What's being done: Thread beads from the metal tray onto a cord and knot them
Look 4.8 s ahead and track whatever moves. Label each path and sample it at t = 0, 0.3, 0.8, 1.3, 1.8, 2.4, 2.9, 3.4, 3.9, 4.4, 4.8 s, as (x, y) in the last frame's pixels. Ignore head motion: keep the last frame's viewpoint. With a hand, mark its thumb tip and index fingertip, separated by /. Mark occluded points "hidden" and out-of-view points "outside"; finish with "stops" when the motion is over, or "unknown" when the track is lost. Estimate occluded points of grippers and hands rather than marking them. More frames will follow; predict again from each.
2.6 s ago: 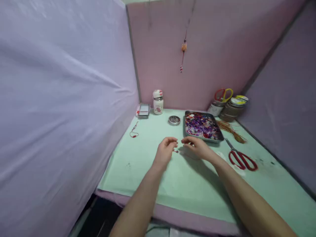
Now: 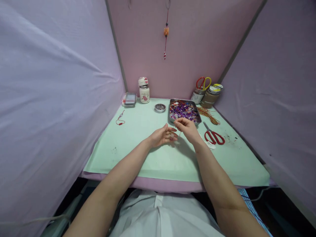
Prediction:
thin tan cord with beads: (177, 134) (174, 128) (171, 128) (171, 128) (172, 129) (173, 131) (172, 130) (173, 133) (161, 134) (156, 133) (157, 133)
left hand: (168, 122)/(176, 132) (169, 129)/(172, 132) (159, 129)/(161, 130) (158, 129)/(160, 130) (158, 131)/(158, 131) (157, 133)/(158, 132) (157, 134)/(157, 133) (165, 131)/(165, 126) (178, 138)/(179, 138) (174, 134)/(175, 136) (175, 135)/(176, 136)
right hand: (176, 122)/(175, 124) (178, 124)/(177, 126) (184, 127)/(183, 129) (187, 126)/(187, 129) (189, 126)/(189, 127) (191, 126)/(191, 127) (191, 125)/(191, 127) (186, 125)/(185, 127) (182, 137)/(182, 139) (180, 133)/(178, 132) (178, 134)/(176, 134)

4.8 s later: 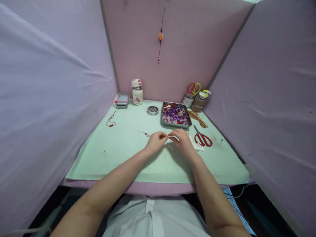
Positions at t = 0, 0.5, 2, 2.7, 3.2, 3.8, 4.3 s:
thin tan cord with beads: (149, 136) (149, 136) (161, 130) (161, 130) (161, 138) stops
left hand: (167, 137)/(168, 139) (167, 136)/(168, 137) (159, 127)/(162, 128) (160, 127)/(161, 128) (161, 129)/(161, 130) stops
right hand: (170, 136)/(168, 137) (170, 136)/(170, 138) (167, 114)/(166, 117) (164, 127)/(163, 126) (166, 130)/(166, 128) stops

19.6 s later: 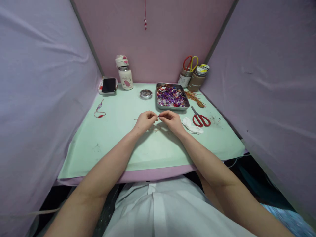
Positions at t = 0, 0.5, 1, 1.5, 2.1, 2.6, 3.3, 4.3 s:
thin tan cord with beads: (156, 128) (156, 127) (156, 127) (159, 124) (152, 123) (153, 123) (156, 120) (156, 119)
left hand: (157, 117)/(157, 118) (159, 117)/(157, 115) (161, 118)/(156, 117) (159, 121)/(159, 120) (154, 113)/(154, 112) (154, 113)/(153, 110) (152, 113)/(151, 111) (156, 118)/(158, 119)
right hand: (159, 117)/(160, 116) (160, 117)/(159, 114) (160, 117)/(159, 119) (170, 111)/(168, 113) (154, 125)/(155, 124) (157, 122)/(156, 122) (164, 111)/(165, 112) (156, 116)/(160, 116)

